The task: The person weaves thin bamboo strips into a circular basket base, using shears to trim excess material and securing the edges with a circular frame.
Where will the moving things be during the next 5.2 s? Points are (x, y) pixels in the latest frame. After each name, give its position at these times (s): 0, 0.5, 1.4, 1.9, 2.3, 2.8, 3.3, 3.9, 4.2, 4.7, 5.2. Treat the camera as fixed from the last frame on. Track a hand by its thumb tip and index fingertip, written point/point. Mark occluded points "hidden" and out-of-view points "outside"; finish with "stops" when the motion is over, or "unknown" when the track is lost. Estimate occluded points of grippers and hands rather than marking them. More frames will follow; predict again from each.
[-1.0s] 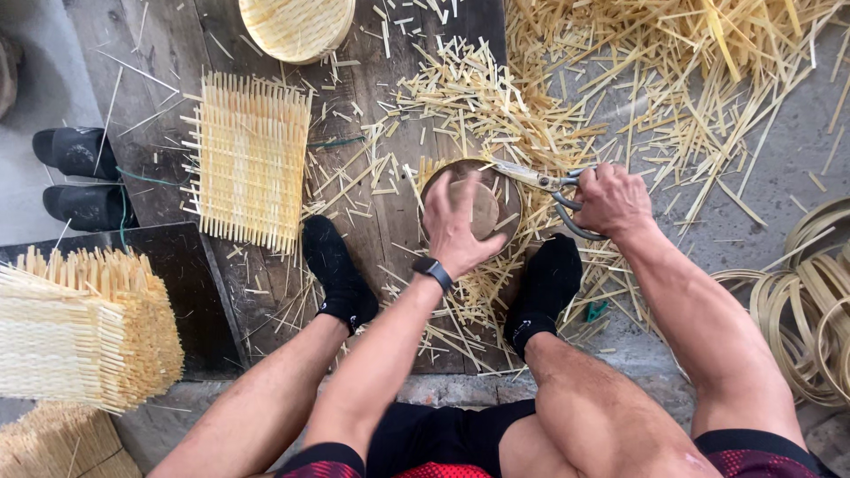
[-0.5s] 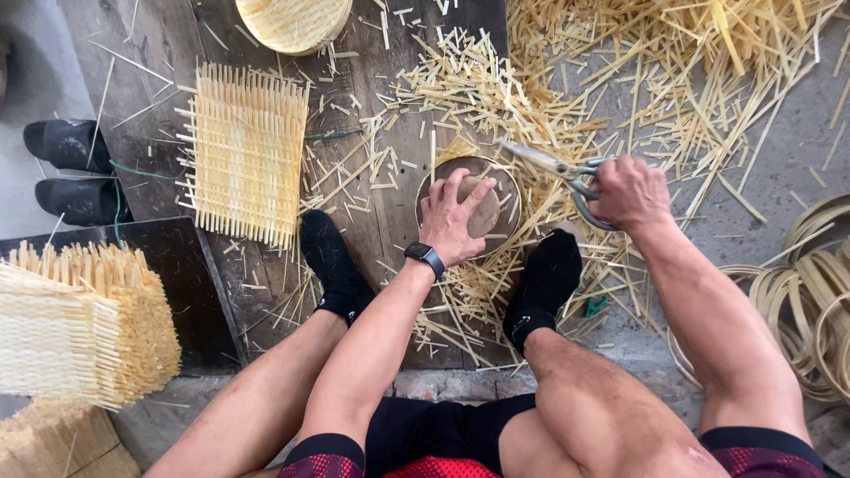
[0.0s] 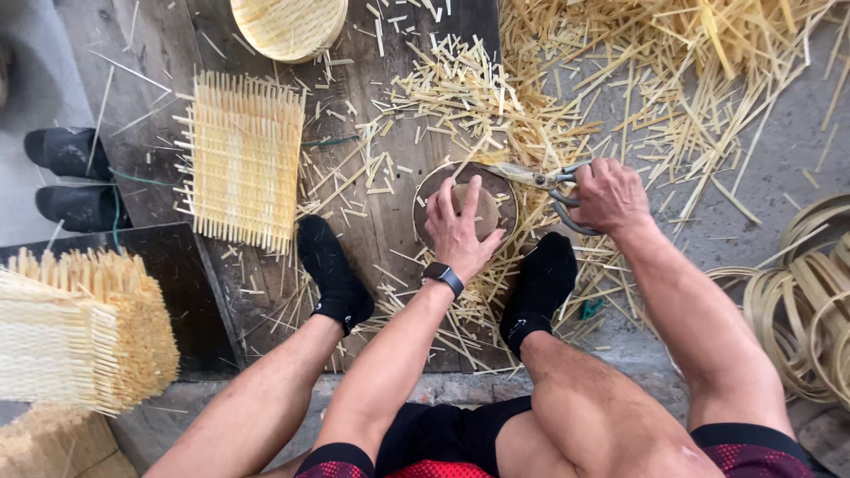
metal shears: (546, 182) (554, 176) (533, 181) (624, 144) (664, 138) stops
round dark wooden mold: (466, 211) (470, 210) (472, 213) (480, 215) (475, 216) (474, 209) (481, 207) (489, 174) (523, 183) (520, 188) (494, 174)
round woven bamboo basket: (466, 211) (470, 210) (466, 214) (477, 217) (485, 219) (489, 218) (495, 221) (507, 190) (545, 201) (534, 194) (411, 156)
left hand: (501, 236)/(479, 175) (482, 250)/(506, 198) (462, 257)/(498, 208) (473, 167)/(463, 154) (495, 161)/(485, 157) (449, 191)/(438, 189) (452, 206)/(445, 202) (473, 220)/(474, 219) (522, 235)/(514, 197) (519, 199)/(518, 158) (342, 139)/(362, 138)
right hand: (574, 196)/(591, 176) (563, 192)/(599, 175) (547, 206)/(577, 174) (623, 189)/(655, 153) (525, 190)/(526, 191) (535, 224)/(539, 221) (547, 220)/(552, 224) (558, 211)/(562, 211) (525, 228)/(588, 179) (548, 239)/(574, 192) (587, 189)/(554, 191)

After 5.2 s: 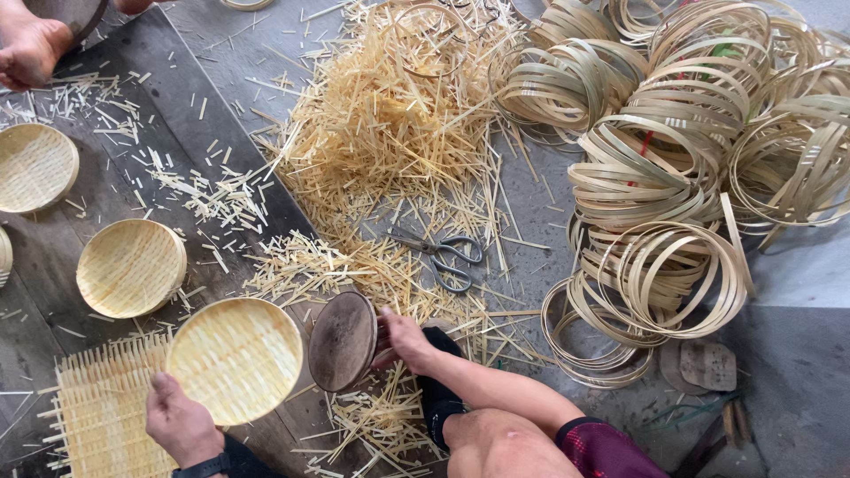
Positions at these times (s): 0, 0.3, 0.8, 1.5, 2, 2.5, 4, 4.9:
round dark wooden mold: (344, 341) (348, 324) (371, 344) (362, 336) (362, 336) (362, 336) (362, 336) hidden
round woven bamboo basket: (235, 361) (281, 363) (297, 356) (288, 354) (92, 293) (91, 283) (127, 299) (127, 299)
square woven bamboo mat: (113, 409) (113, 409) (113, 409) (113, 409) (113, 409) (113, 409) (146, 449) (368, 336)
left hand: (157, 381)/(182, 372) (220, 363)/(223, 359) (237, 360)/(244, 356) (340, 371)/(332, 352) (142, 329)/(143, 312) (145, 313)/(144, 302) outside (318, 380)/(293, 377)
right hand: (385, 310)/(371, 325) (383, 324)/(374, 324) (384, 358)/(378, 340) (387, 347)/(385, 344) (389, 353)/(386, 349) (384, 353)/(382, 349) (409, 361)/(411, 355) (395, 338)/(392, 324)

